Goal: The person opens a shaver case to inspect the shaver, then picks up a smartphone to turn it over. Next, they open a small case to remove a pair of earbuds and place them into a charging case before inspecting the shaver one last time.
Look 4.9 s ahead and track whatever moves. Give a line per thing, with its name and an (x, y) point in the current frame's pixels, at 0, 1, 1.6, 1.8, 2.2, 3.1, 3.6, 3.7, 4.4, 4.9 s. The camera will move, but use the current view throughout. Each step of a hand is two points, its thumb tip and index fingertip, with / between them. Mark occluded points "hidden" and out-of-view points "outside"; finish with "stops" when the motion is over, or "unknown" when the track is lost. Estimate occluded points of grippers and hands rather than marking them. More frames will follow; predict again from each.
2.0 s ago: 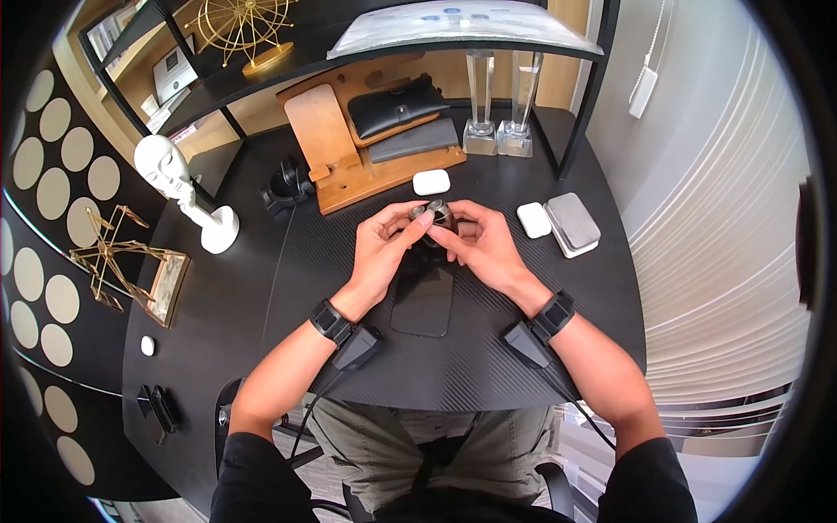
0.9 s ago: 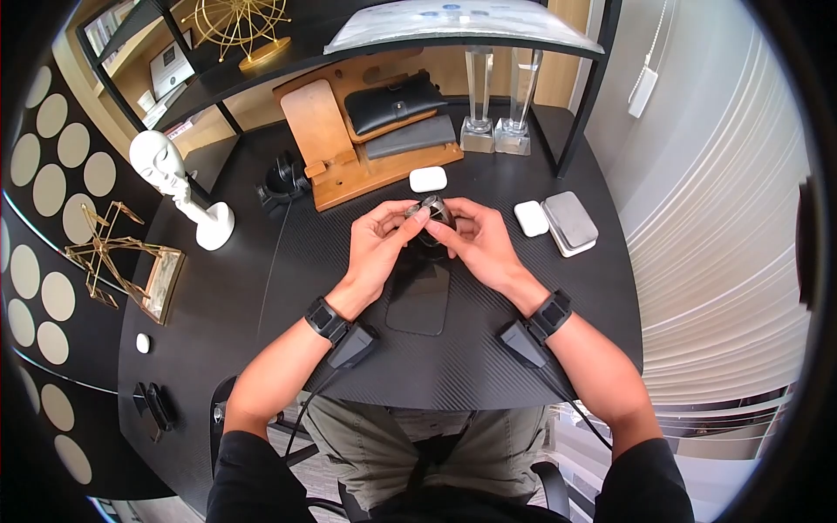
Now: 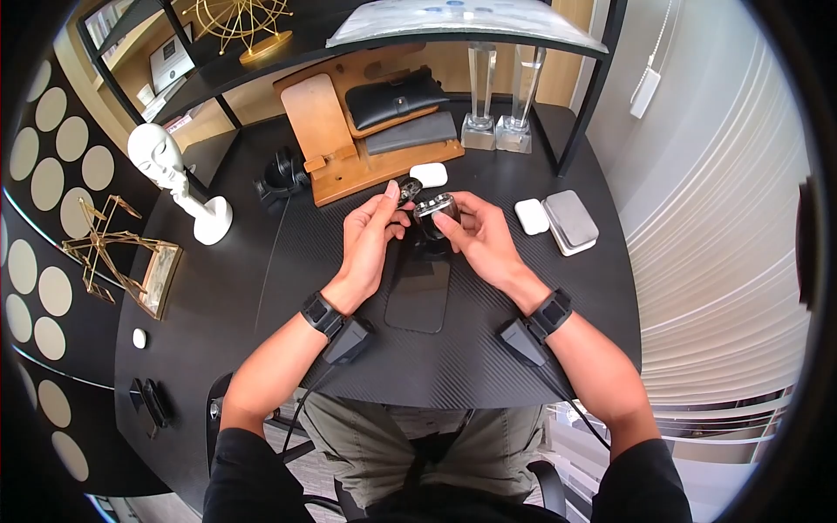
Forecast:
black and silver compact electric shaver: (437, 216) (439, 217) (434, 209) (430, 210) (420, 215) (425, 222) stops
smoky translucent shaver cap: (409, 191) (432, 203) (430, 196) (428, 194) (426, 197) (439, 194) (434, 195) (434, 197) (429, 203) (427, 203)
left hand: (391, 189)/(411, 203) (423, 212)/(426, 203) (431, 224)/(428, 208) (425, 220)/(422, 201) (420, 212)/(422, 194) (428, 223)/(431, 200) stops
right hand: (436, 221)/(434, 207) (431, 222)/(431, 208) (434, 214)/(432, 205) (451, 195)/(437, 210) (451, 191)/(437, 200) (454, 191)/(438, 201) (450, 192)/(437, 204) (448, 195)/(436, 205) (439, 202)/(431, 208) (437, 207)/(429, 206)

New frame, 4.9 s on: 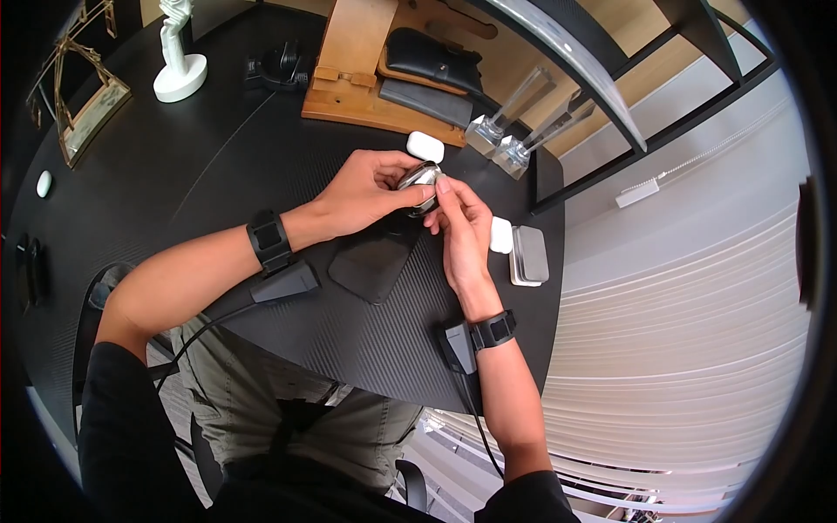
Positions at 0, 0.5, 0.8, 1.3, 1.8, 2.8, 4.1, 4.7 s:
smoky translucent shaver cap: (432, 174) (439, 174) (456, 170) (453, 170) (434, 174) stops
right hand: (443, 183)/(429, 178) (455, 183)/(437, 179) (478, 176)/(450, 174) (470, 176)/(443, 181) (447, 184)/(437, 174) stops

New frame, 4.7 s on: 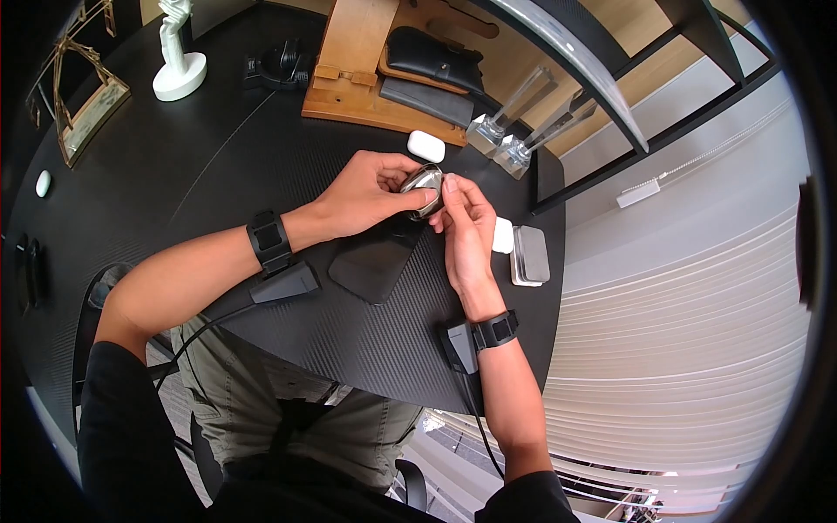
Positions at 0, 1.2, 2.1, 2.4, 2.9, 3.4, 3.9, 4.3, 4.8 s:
black and silver compact electric shaver: (421, 194) (430, 179) (438, 186) (434, 187) (434, 189) (426, 180) (419, 187) stops
smoky translucent shaver cap: (435, 177) (436, 164) (431, 147) (436, 164) (439, 171) (439, 164) (439, 176) (460, 168) (439, 175)
left hand: (432, 197)/(435, 184) (427, 165)/(424, 164) (411, 141)/(415, 154) (426, 165)/(429, 163) (430, 177)/(431, 170) (428, 176)/(429, 173) (428, 185)/(431, 175) (425, 181)/(427, 172) (431, 186)/(432, 173)
right hand: (449, 182)/(439, 177) (432, 196)/(431, 181) (442, 190)/(440, 179) (441, 191)/(438, 179) (438, 193)/(436, 180) (463, 183)/(443, 177) (447, 186)/(432, 188) (475, 180)/(449, 183) (448, 186)/(434, 181)

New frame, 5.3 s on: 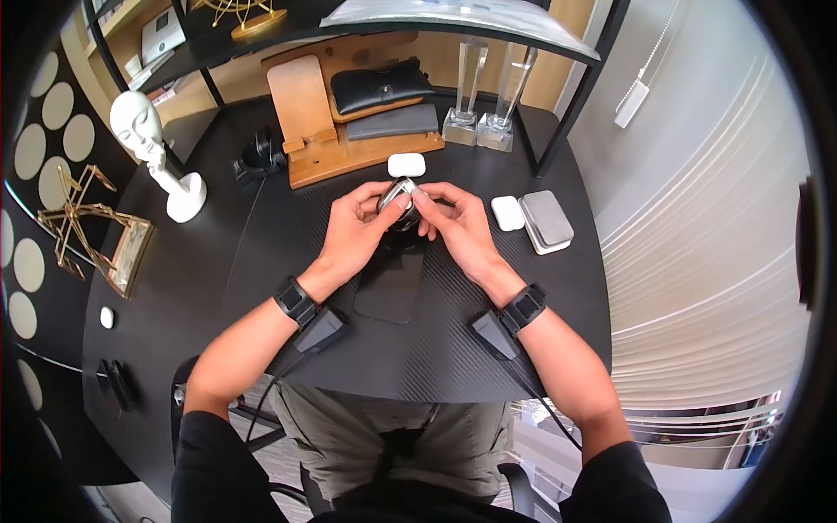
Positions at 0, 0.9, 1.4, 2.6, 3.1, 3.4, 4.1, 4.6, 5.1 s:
smoky translucent shaver cap: (407, 187) (400, 184) (404, 188) (401, 190) (402, 192) (401, 194) (388, 192) (400, 198) (401, 199)
left hand: (402, 198)/(405, 189) (392, 193)/(392, 188) (395, 196)/(393, 190) (391, 187)/(395, 196) (396, 197)/(395, 196) (392, 192)/(396, 198) (386, 183)/(391, 202) (391, 188)/(395, 201) (393, 191)/(397, 200)
right hand: (415, 199)/(411, 195) (406, 206)/(407, 187) (396, 216)/(401, 205) (399, 217)/(401, 199) (397, 219)/(399, 200) stops

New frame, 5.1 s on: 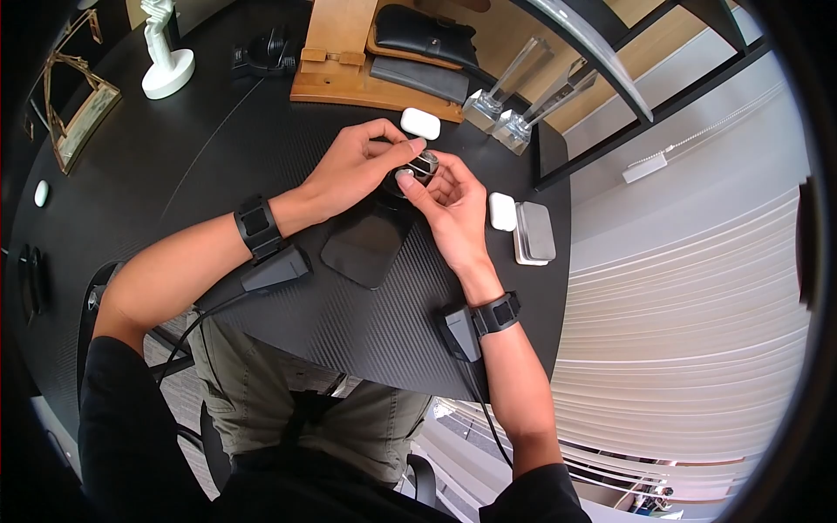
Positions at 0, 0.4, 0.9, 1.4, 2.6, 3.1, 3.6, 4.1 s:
black and silver compact electric shaver: (412, 174) (411, 171) (415, 172) (425, 162) (418, 168) (419, 168) (413, 161) (423, 159)
smoky translucent shaver cap: (421, 157) (414, 146) (425, 155) (436, 148) (473, 144) (438, 151) (428, 143) (430, 144)
left hand: (418, 145)/(414, 156) (415, 133)/(410, 156) (420, 143)/(417, 155) (428, 170)/(431, 152) (426, 165)/(428, 155) (426, 166)/(429, 156) (421, 153)/(421, 148) (420, 149)/(426, 143)
right hand: (402, 179)/(414, 158) (400, 182)/(413, 162) (403, 180)/(415, 158) (432, 168)/(431, 154) (490, 153)/(464, 157) (459, 158)/(444, 154) (448, 158)/(440, 152) (419, 173)/(416, 165)

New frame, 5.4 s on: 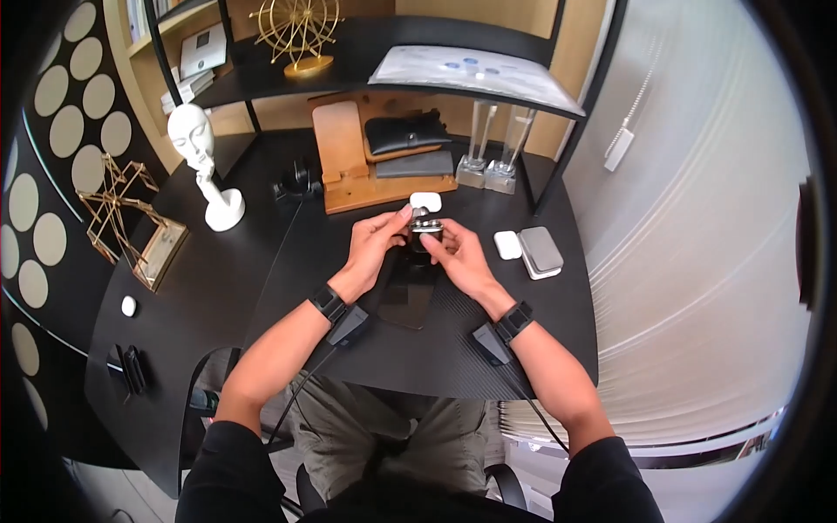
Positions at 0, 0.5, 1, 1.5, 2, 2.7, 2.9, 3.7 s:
left hand: (404, 212)/(416, 221) (390, 197)/(408, 215) (391, 197)/(408, 215) (397, 202)/(410, 219) stops

